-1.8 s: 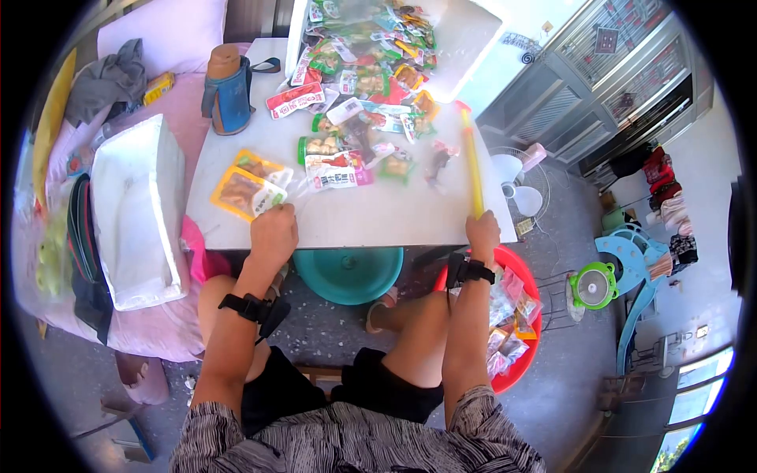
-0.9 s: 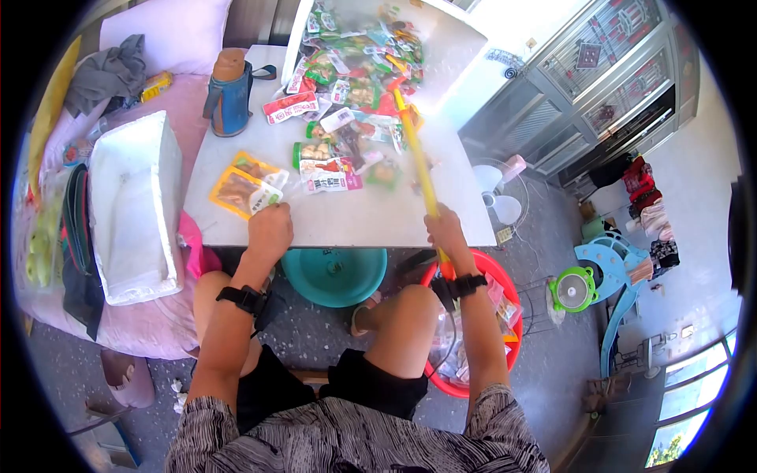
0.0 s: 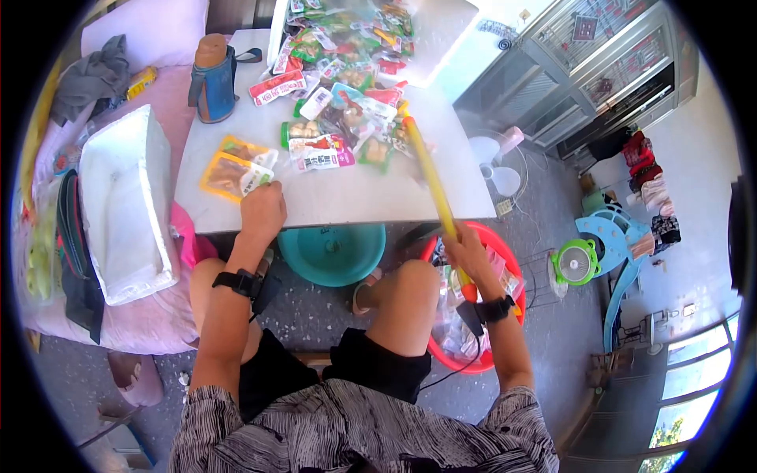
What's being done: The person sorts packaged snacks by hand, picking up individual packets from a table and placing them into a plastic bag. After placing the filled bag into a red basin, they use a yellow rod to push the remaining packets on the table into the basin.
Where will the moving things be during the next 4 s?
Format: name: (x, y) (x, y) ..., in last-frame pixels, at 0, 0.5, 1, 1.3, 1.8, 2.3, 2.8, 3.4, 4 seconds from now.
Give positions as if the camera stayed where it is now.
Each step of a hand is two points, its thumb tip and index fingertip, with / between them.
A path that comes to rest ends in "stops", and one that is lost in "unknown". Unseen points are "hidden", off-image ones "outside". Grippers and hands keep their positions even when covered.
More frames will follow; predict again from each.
yellow rod with orange ends: (435, 189) (428, 227) (460, 178) (454, 168) (446, 163) stops
yellow snack packet: hidden hidden hidden hidden hidden (384, 127) (405, 114) (300, 210) (289, 210)
right hand: (445, 237)/(447, 236) (452, 308)/(455, 283) (475, 229)/(484, 211) (470, 216)/(481, 201) (387, 172)/(396, 165) (394, 121)/(401, 132) (418, 106)/(418, 108) (304, 185)/(303, 187) (291, 183)/(281, 180)

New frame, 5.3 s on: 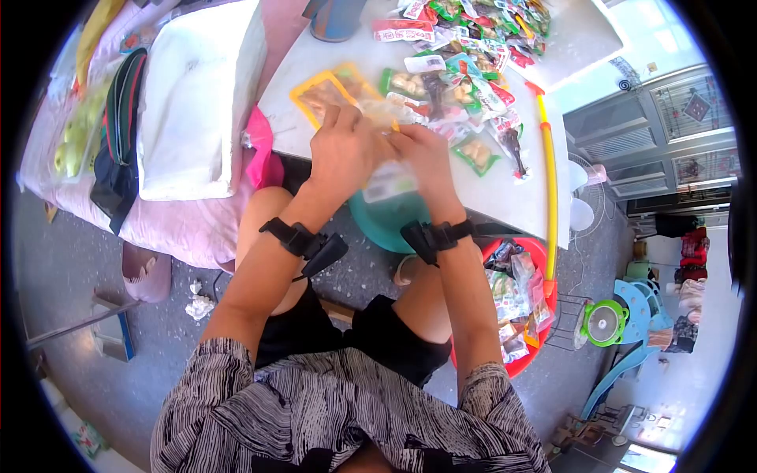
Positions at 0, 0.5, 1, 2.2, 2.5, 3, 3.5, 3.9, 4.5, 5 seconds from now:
clear plastic bag with yellow snack packets: (337, 97) (334, 96) (334, 98) (337, 91) (349, 88) (348, 81) (353, 81) (347, 90) (334, 94) (334, 97)
yellow snack packet: (388, 163) (385, 151) (366, 127) (347, 89) (359, 85) (357, 80) (359, 81) (357, 85) (347, 87) (346, 88)
yellow snack packet: hidden hidden hidden hidden hidden (496, 76) (503, 83) (551, 110) (383, 172) (383, 158)
left hand: (369, 130)/(370, 124) (376, 143)/(369, 133) (364, 144)/(365, 137) (357, 135)/(362, 120) (360, 136)/(367, 120) (361, 133)/(361, 127) (365, 136)/(364, 130) (365, 134)/(363, 134) (362, 136)/(357, 138) (365, 141)/(367, 131)
right hand: (395, 138)/(389, 134) (403, 163)/(409, 145) (402, 144)/(414, 133) (361, 121)/(355, 118) (363, 116)/(357, 111) (518, 93)/(516, 96) (515, 88)/(517, 92) (571, 126)/(565, 119) (417, 148)/(408, 146) (394, 149)/(379, 126)

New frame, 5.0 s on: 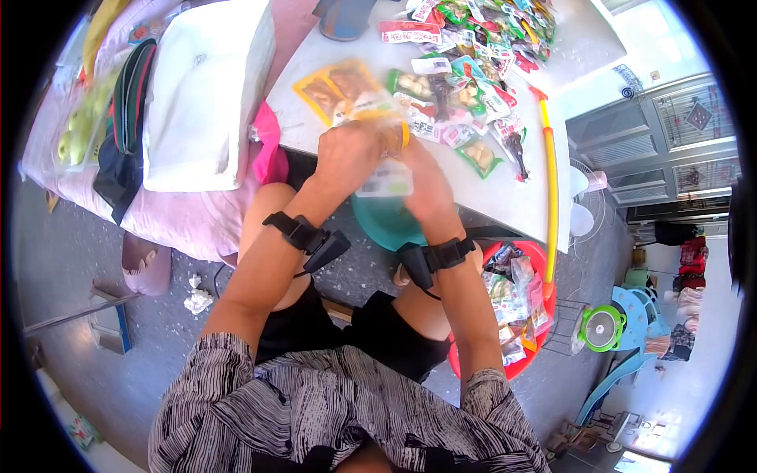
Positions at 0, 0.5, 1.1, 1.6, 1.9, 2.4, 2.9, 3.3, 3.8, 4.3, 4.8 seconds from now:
clear plastic bag with yellow snack packets: (343, 95) (345, 92) (371, 110) (456, 396) (484, 416) (499, 379) (528, 359) (524, 326) hidden hidden hidden
yellow snack packet: (388, 157) (485, 145) (481, 154) (474, 158) stops
left hand: (372, 139)/(374, 129) (364, 124)/(363, 120) (357, 77)/(355, 72) (401, 401)/(412, 338) (444, 392)/(460, 391) (478, 378)/(502, 372) (411, 330)/(426, 315) (324, 279)/(333, 264) (178, 156)/(176, 140) (179, 159)/(181, 153) (342, 321)/(370, 314)
right hand: (401, 147)/(386, 125) (499, 152)/(488, 144) (451, 166)/(486, 133) (458, 365)/(459, 353) (481, 406)/(489, 401) (522, 384)/(528, 375) (522, 379)/(521, 375) (501, 335)/(502, 329) (498, 325)/(498, 312) (470, 327)/(469, 315) (495, 250)/(439, 255)

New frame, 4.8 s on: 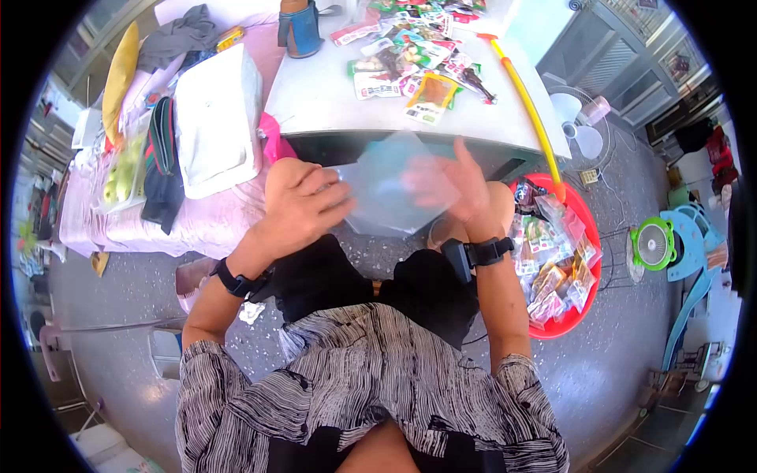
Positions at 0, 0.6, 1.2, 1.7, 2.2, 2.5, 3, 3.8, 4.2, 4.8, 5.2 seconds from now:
clear plastic zip bag: (396, 187) (307, 90) (323, 96) (336, 91) (322, 87) (326, 97) (312, 83) (314, 81) (309, 83) (311, 85) (308, 93)
clear packet of dark meat snack: (388, 61) (388, 61) (388, 61) (388, 61) (388, 61) (388, 61) (388, 61) (388, 61) (388, 61) (398, 71) (376, 99)
left hand: (332, 217)/(350, 201) (313, 106)/(311, 110) (364, 127)/(354, 107) (357, 120)/(351, 121) (344, 106)/(351, 95) (344, 125)/(343, 122) (335, 103)/(335, 100) (336, 103)/(336, 104) (331, 101)/(329, 100) (338, 105)/(335, 104) (339, 110)/(337, 104)
right hand: (454, 138)/(410, 159) (392, 112)/(381, 119) (361, 102)/(360, 109) (359, 101)/(366, 112) (359, 114)/(365, 126) (365, 101)/(369, 111) (375, 98)/(379, 75) (416, 89)/(414, 76) (416, 88)/(432, 74) (421, 81)/(418, 84) (412, 98)/(410, 105)

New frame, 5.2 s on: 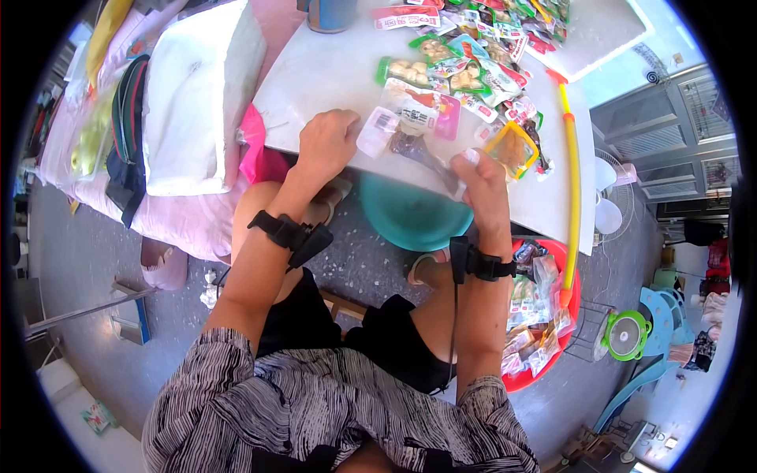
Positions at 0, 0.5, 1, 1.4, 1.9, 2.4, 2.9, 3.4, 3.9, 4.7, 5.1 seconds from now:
clear plastic zip bag: (317, 95) (320, 95) (355, 104) (350, 92) (353, 85) (354, 89) (354, 85) (343, 85) (339, 85) (317, 89) (321, 90)
clear packet of dark meat snack: (409, 147) (407, 157) (382, 107) (361, 86) (364, 81) (368, 82) (365, 80) (346, 79) (331, 75) (327, 73) (338, 76)
clear packet of dark meat snack: (531, 132) (531, 132) (531, 132) (531, 132) (531, 132) (530, 135) (581, 151) (414, 163) (385, 125) (308, 101) (301, 98)
left hand: (353, 131)/(353, 119) (356, 126)/(357, 119) (377, 141)/(387, 127) (375, 139)/(389, 123) (366, 132)/(371, 117) (363, 133)/(367, 117) (363, 131)/(365, 121) (361, 127)/(363, 118) (357, 126)/(361, 115) (357, 130)/(366, 116) (357, 133)/(359, 112)
right hand: (457, 156)/(451, 163) (453, 160)/(448, 165) (411, 137)/(402, 133) (400, 134)/(391, 136) (503, 135)/(501, 126) (535, 176)/(552, 165) (585, 185)/(578, 181) (472, 171)/(461, 176) (434, 143)/(423, 145) (359, 125)/(364, 120) (385, 130)/(391, 131)

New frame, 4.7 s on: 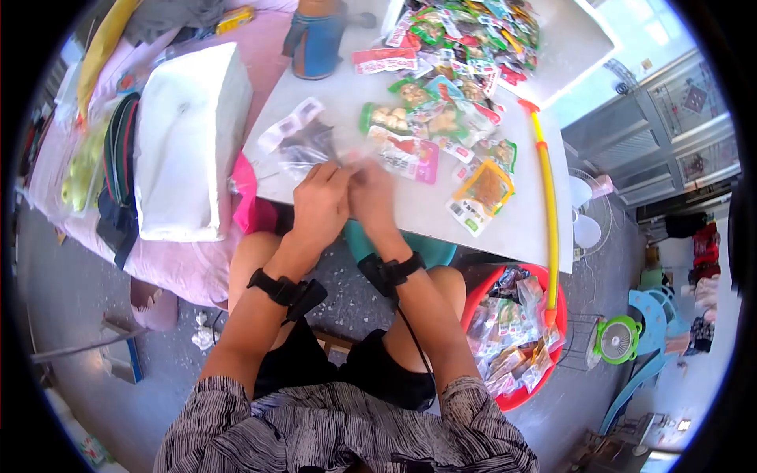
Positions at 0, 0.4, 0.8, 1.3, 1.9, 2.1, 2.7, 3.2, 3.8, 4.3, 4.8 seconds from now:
clear packet of dark meat snack with red label: hidden hidden hidden (490, 139) (518, 163) (473, 170) (433, 177) (437, 175) (409, 218) (373, 185) (340, 164)
left hand: (345, 182)/(353, 168) (344, 184)/(345, 163) (338, 183)/(344, 163) (338, 183)/(345, 164) (337, 183)/(345, 163) (337, 184)/(344, 166) (341, 183)/(346, 165) (335, 186)/(336, 177) stops
right hand: (346, 175)/(350, 170) (370, 179)/(376, 180) (514, 145)/(512, 147) (492, 146)/(492, 153) (548, 178)/(546, 177) (521, 193)/(518, 189) (437, 215)/(442, 207) (448, 205)/(462, 188) (447, 220)/(450, 204) (406, 197)/(409, 182) (369, 196)/(366, 190)

